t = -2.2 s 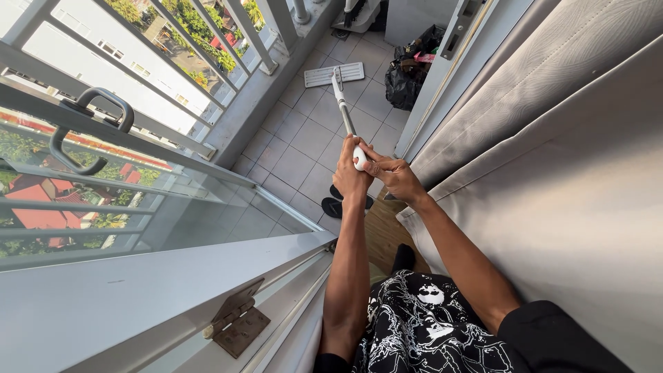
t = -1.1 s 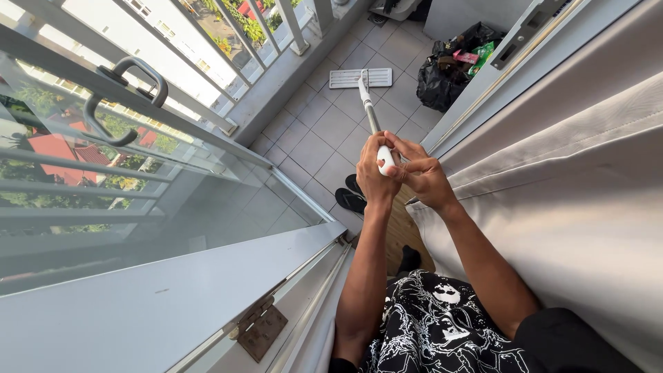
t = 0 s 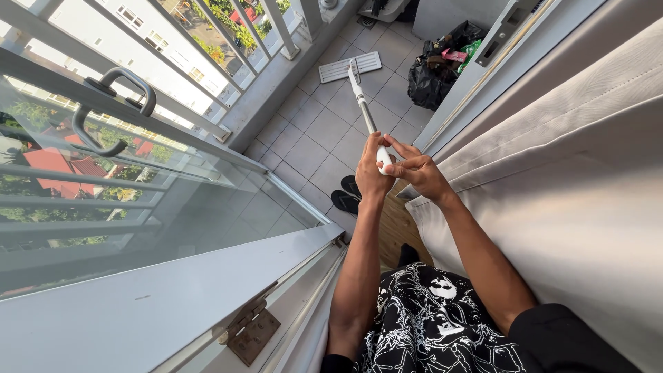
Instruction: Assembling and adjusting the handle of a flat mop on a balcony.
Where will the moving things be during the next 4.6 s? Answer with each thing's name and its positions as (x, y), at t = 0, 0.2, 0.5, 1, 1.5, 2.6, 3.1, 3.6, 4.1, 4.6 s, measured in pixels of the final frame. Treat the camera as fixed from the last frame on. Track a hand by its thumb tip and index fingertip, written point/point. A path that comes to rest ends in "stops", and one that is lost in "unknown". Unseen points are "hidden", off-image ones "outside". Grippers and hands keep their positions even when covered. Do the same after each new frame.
white flat mop: (365, 109) (365, 107) (366, 106) (370, 120) (366, 108) (370, 118) (366, 130) (364, 116) (354, 109) (366, 116)
left hand: (396, 159)/(379, 134) (397, 158)/(380, 132) (401, 143)/(391, 137) (414, 139)/(407, 139) (396, 137)/(390, 135) (407, 155)/(391, 146) (414, 155)/(399, 142) (401, 138)/(394, 128) (372, 151)/(365, 149) (393, 162)/(382, 156)
right hand: (388, 171)/(385, 172) (389, 172)/(386, 173) (390, 168)/(385, 162) (403, 178)/(394, 162) (386, 167)/(380, 158) (395, 181)/(391, 171) (398, 181)/(394, 169) (390, 165)/(388, 156) (363, 179)/(362, 168) (384, 188)/(382, 178)

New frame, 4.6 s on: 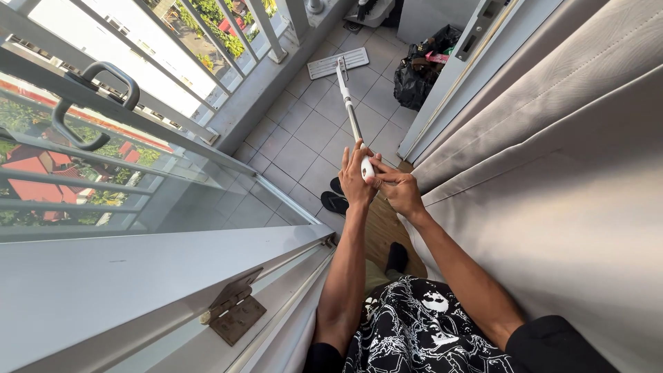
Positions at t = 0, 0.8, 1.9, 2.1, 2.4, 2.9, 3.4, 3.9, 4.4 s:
white flat mop: (350, 111) (360, 134) (354, 96) (355, 92) (355, 90) (360, 102) (357, 122) (357, 110) (356, 96)
left hand: (378, 156)/(366, 151) (398, 143)/(391, 161) (381, 151)/(365, 129) (375, 151)/(367, 127) (376, 145)/(370, 123) (387, 127)/(379, 111) (406, 123)/(400, 114) (390, 118)/(387, 103) (383, 121)/(368, 98)
right hand: (368, 181)/(367, 172) (382, 190)/(386, 185) (370, 158)/(373, 153) (370, 151)/(373, 148) (372, 143)/(371, 141) (383, 142)/(381, 135) (395, 157)/(390, 146) (385, 143)/(381, 137) (374, 134)/(370, 129)

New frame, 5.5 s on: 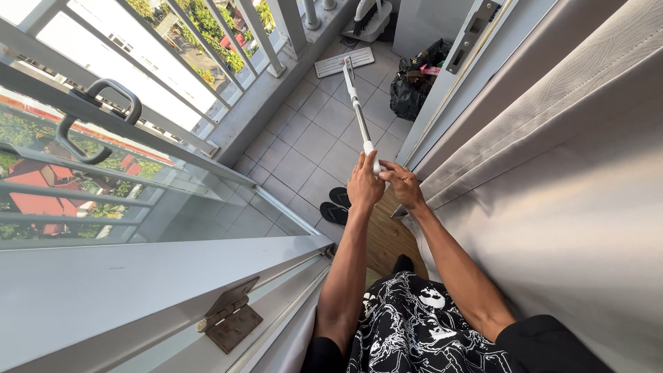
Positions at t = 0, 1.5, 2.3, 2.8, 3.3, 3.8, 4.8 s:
white flat mop: (357, 109) (356, 130) (351, 99) (361, 102) (366, 117) (367, 124) (362, 125)
left hand: (377, 176)/(372, 150) (391, 149)/(388, 140) (368, 136)/(372, 114) (388, 148)/(384, 141) (391, 157)/(387, 143) (409, 142)/(404, 134) (402, 158)/(394, 149)
right hand: (384, 173)/(377, 170) (373, 175)/(387, 185) (360, 140)/(365, 143) (379, 154)/(378, 159) (385, 163)/(384, 164) (393, 161)/(391, 155) (369, 153)/(363, 144)

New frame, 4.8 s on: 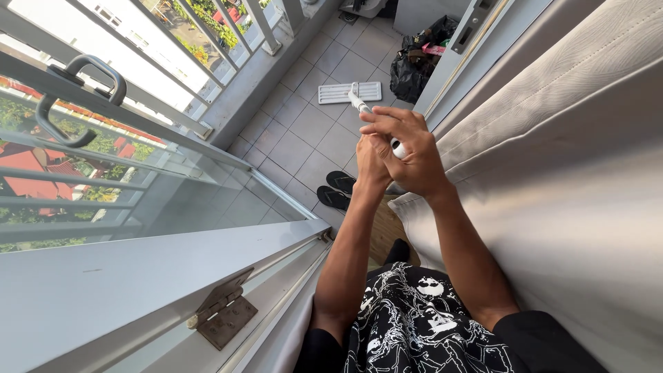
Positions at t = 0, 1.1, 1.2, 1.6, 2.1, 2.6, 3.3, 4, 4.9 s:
white flat mop: (363, 109) (325, 87) (326, 76) (324, 40) outside outside (180, 30) (187, 4) (177, 19)
left hand: (403, 144)/(394, 134) (344, 90)/(324, 60) (343, 78)/(327, 54) (337, 56)/(335, 50) outside (278, 25)/(269, 21) (222, 61)/(214, 43) (216, 33)/(206, 13) (237, 44)/(234, 23)
right hand: (370, 139)/(364, 131) (296, 35)/(280, 32) (290, 20)/(274, 18) outside outside outside outside outside outside

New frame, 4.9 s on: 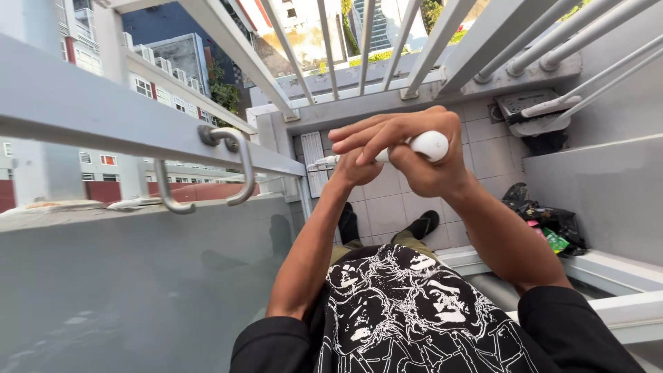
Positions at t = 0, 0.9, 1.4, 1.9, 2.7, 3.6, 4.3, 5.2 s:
white flat mop: (337, 161) (569, 124) (650, 70) (641, 48) (610, 83) (583, 126) (396, 140) (570, 106)
left hand: (372, 162)/(386, 144) (508, 138)/(527, 123) (621, 103)/(654, 85) (636, 67)/outside (588, 110)/(606, 96) (548, 140)/(551, 124) (387, 150)/(392, 133) (528, 128)/(552, 87)
right hand: (395, 152)/(369, 158) outside outside outside outside outside (446, 125)/(426, 129) outside/(659, 53)

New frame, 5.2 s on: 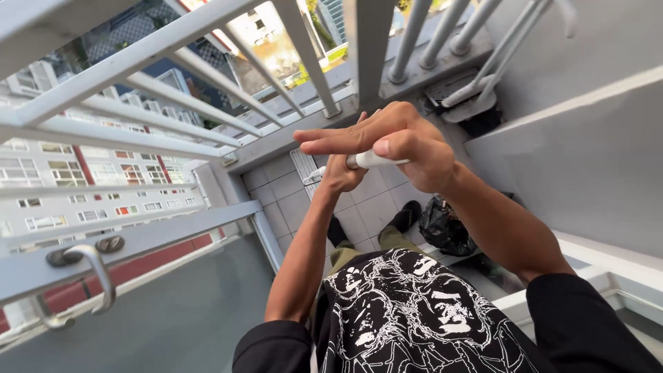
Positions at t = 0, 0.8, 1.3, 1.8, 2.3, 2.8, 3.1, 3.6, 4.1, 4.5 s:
white flat mop: (351, 163) (537, 137) (498, 71) (479, 11) (492, 2) (504, 15) (528, 16) (526, 30) (462, 58) (462, 83)
left hand: (373, 162)/(378, 122) (457, 102)/(434, 90) (489, 93)/(493, 80) (482, 50)/(479, 56) (484, 51)/(493, 51) (489, 55)/(491, 58) (503, 53)/(517, 49) (503, 61)/(515, 60) (482, 61)/(480, 67) (489, 74)/(488, 80)
right hand: (390, 154)/(323, 149) (557, 99)/(466, 86) outside outside outside outside outside outside (496, 64)/(499, 43) (433, 111)/(439, 107)

